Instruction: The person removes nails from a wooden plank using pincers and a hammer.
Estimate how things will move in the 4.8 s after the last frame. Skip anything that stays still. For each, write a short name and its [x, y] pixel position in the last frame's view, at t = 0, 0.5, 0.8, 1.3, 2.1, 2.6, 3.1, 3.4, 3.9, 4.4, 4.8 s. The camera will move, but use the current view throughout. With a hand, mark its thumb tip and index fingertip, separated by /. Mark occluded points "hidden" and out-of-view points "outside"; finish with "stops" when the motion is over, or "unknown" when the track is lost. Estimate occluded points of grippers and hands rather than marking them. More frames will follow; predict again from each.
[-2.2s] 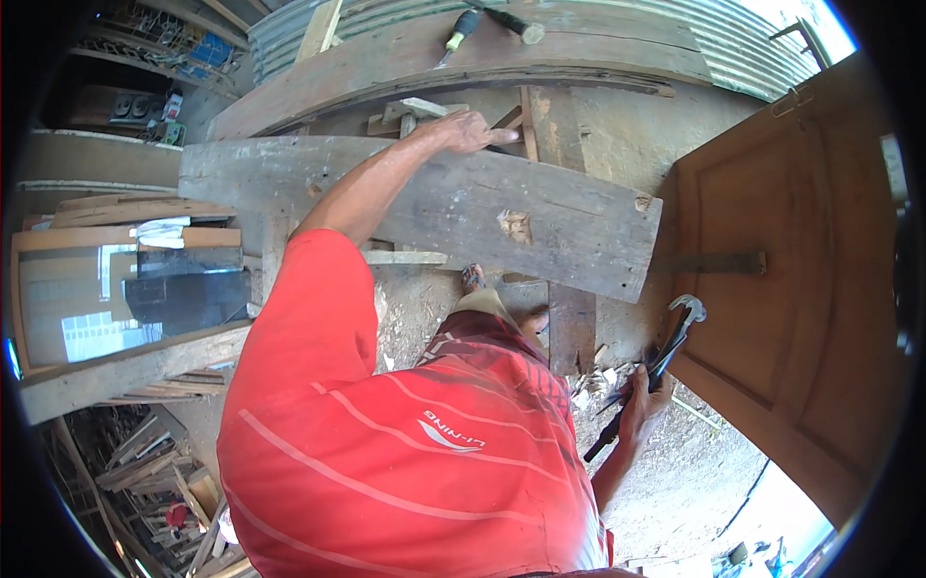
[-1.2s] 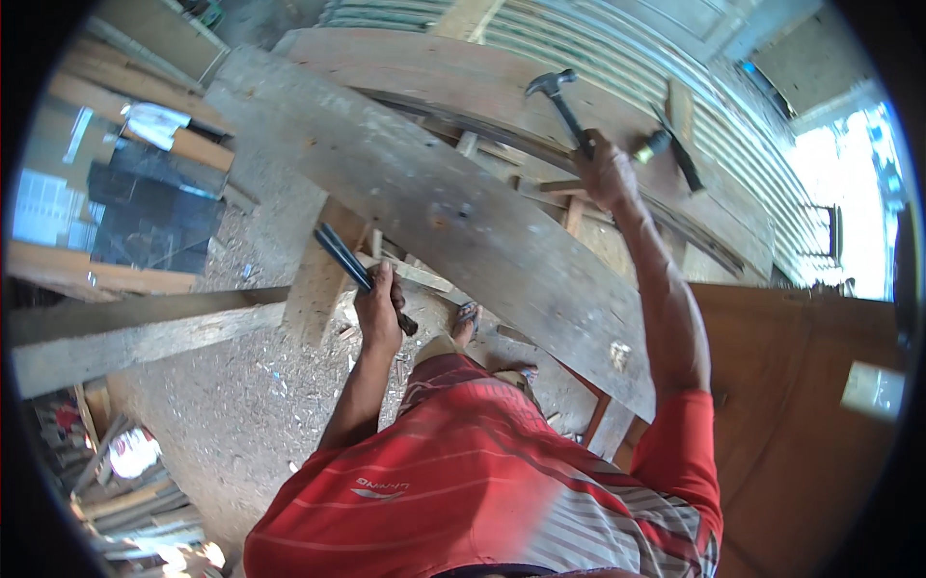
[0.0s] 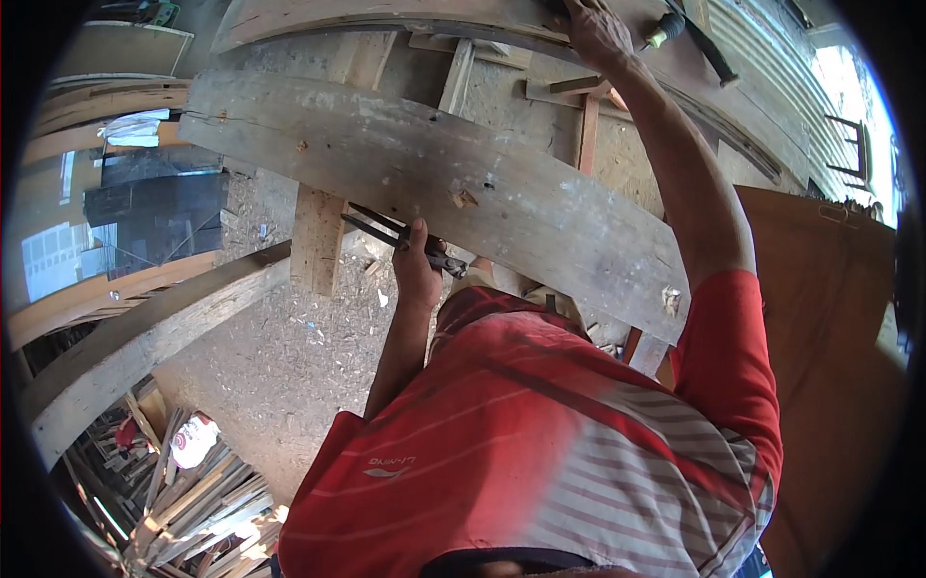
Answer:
claw hammer with black handle: [558, 10] outside [558, 7] stops
black metal pincers: [407, 240] [401, 271] [502, 253] [678, 321] [721, 348] [736, 331] [721, 347] [724, 357] [780, 306] stops
left hand: [417, 226]/[424, 224] [414, 263]/[418, 250] [516, 263]/[527, 262] [684, 337]/[676, 332] [703, 343]/[700, 325] [723, 323]/[721, 314] [710, 344]/[710, 331] [712, 342]/[716, 335] [780, 289]/[778, 280] [772, 297]/[775, 289] [770, 291]/[778, 283]
right hand: [559, 26]/[561, 3] [573, 28]/[581, 1] [578, 208]/[567, 171] [717, 385]/[714, 367] [721, 401]/[722, 384] [731, 378]/[742, 361] [730, 370]/[745, 347] [734, 374]/[754, 349] [801, 351]/[809, 325] [801, 331]/[806, 308] [818, 308]/[814, 287]

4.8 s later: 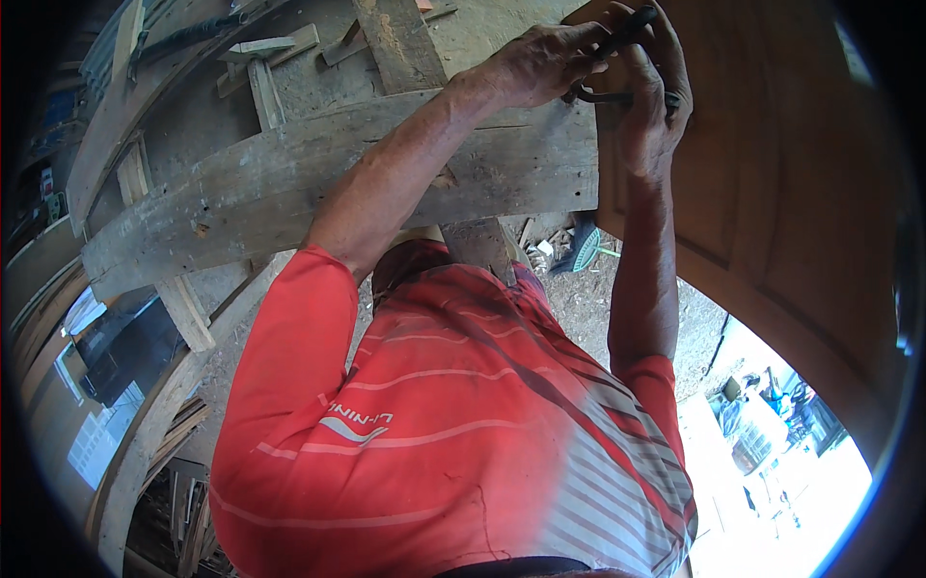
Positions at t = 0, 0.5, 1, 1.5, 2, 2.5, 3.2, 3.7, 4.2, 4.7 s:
black metal pincers: [608, 75] [607, 79] [606, 80] [606, 69] [616, 75] [670, 85] [642, 87] [654, 101] stops
weathered grey plank: [318, 181] [318, 180] [323, 182] [324, 172] [316, 174] [342, 203] stops
left hand: [600, 66]/[610, 49] [520, 72]/[506, 53] [510, 84]/[486, 89] [504, 78]/[480, 80] [518, 92]/[494, 83] [651, 100]/[636, 71] [457, 62]/[446, 64] [401, 37]/[388, 57] [407, 41]/[382, 56] [409, 43]/[379, 54]
right hand: [666, 25]/[645, 6] [660, 34]/[624, 30] [659, 25]/[625, 29] [676, 28]/[640, 29] [678, 33]/[649, 31] [631, 82]/outside [676, 80]/[659, 58] [695, 95]/[678, 71] [691, 93]/[675, 71] [694, 98]/[669, 56]

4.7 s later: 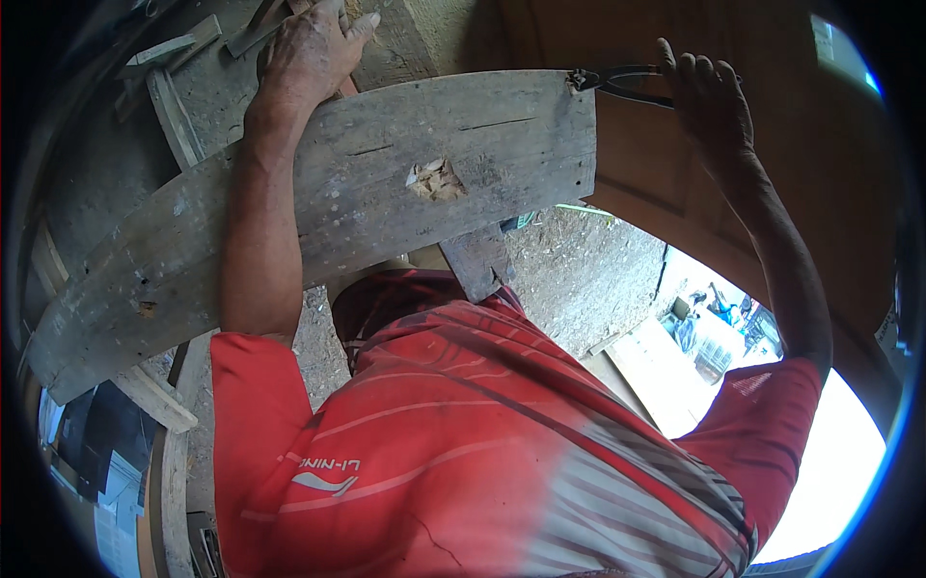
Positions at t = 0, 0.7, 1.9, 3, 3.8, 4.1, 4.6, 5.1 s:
black metal pincers: [637, 84] [649, 106] [647, 80] [577, 176] [634, 240] [521, 225] [404, 276] [396, 291]
weathered grey plank: [297, 210] [297, 210] [297, 210] [297, 210] [258, 188] [264, 174] [226, 200] [196, 229]
left hand: [377, 17]/[332, 33] [395, 20]/[349, 24] [399, 23]/[357, 27] [358, 35]/[314, 55] [160, 159]/[139, 171] [169, 167]/[155, 168] [182, 184]/[160, 163] [135, 324]/[132, 313]
right hand: [684, 84]/[665, 43] [698, 104]/[692, 76] [700, 83]/[682, 36] [564, 191]/[558, 190] [609, 238]/[600, 226] [515, 261]/[521, 247] [403, 320]/[410, 301] [409, 312]/[423, 306]

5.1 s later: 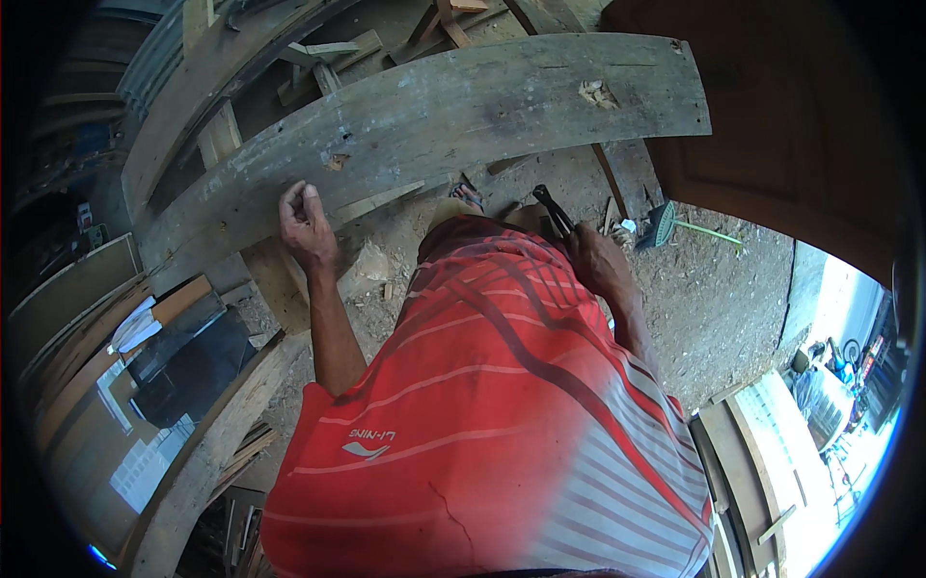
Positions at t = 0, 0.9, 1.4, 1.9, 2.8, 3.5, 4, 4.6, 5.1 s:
claw hammer with black handle: outside outside outside outside outside outside outside outside [286, 45]
black metal pincers: [560, 220] [598, 190] [600, 184] [583, 134] [570, 70] [555, 76] [475, 67] [449, 61] [449, 61]
weathered grey plank: [398, 127] [367, 130] [355, 132] [354, 141] [347, 124] [345, 132] [351, 125] [340, 130] [340, 130]
left hand: [310, 186]/[307, 183] [303, 191]/[314, 192] [309, 186]/[316, 185] [311, 199]/[313, 198] [316, 179]/[320, 173] [315, 184]/[320, 180] [317, 178]/[321, 173] [326, 119]/[310, 96] [322, 50]/[331, 30]
right hand: [570, 237]/[582, 241] [593, 201]/[588, 198] [597, 191]/[591, 197] [584, 137]/[584, 158] [575, 71]/[577, 92] [556, 77]/[564, 98] [501, 96]/[510, 76] outside outside

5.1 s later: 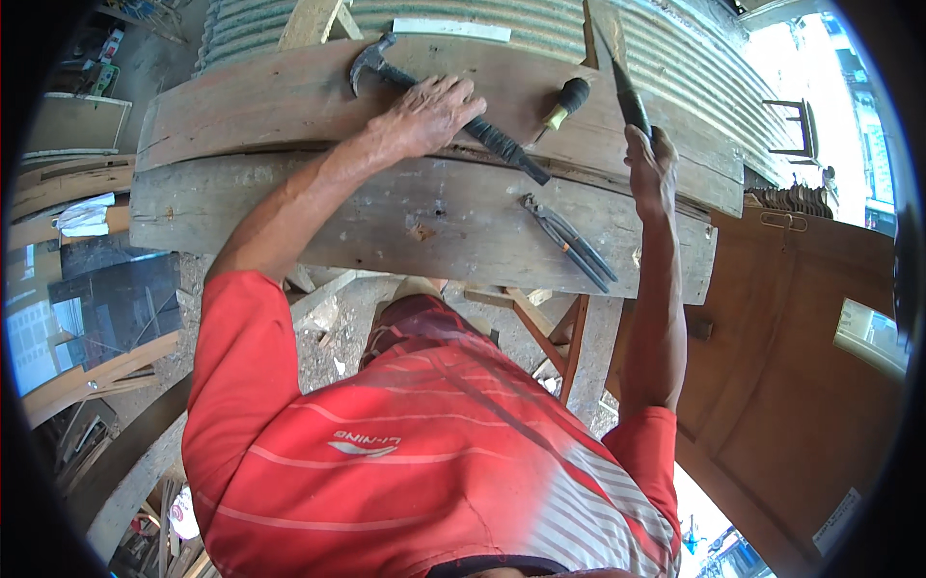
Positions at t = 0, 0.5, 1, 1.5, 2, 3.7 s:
claw hammer with black handle: [449, 113] [427, 126] [383, 184] [390, 203] [401, 190] [401, 190]
dark-handled chisel: [628, 95] [577, 196] [504, 234] [497, 223] stops
black and yellow-green screwdriver: [566, 104] [566, 104] [566, 104] [566, 104] [559, 110] [601, 212]
reddish-brown plank: [456, 94] [456, 94] [456, 94] [456, 94] [456, 94] [432, 115]
left hand: [450, 118]/[473, 105] [442, 131]/[449, 129] [403, 201]/[404, 203] [398, 207]/[405, 194] [394, 170]/[380, 135] [329, 130]/[342, 140]
right hand: [631, 127]/[631, 139] [584, 245]/[591, 235] [525, 288]/[541, 260] [524, 219]/[548, 185] [555, 143]/[571, 115] [717, 233]/[737, 211]

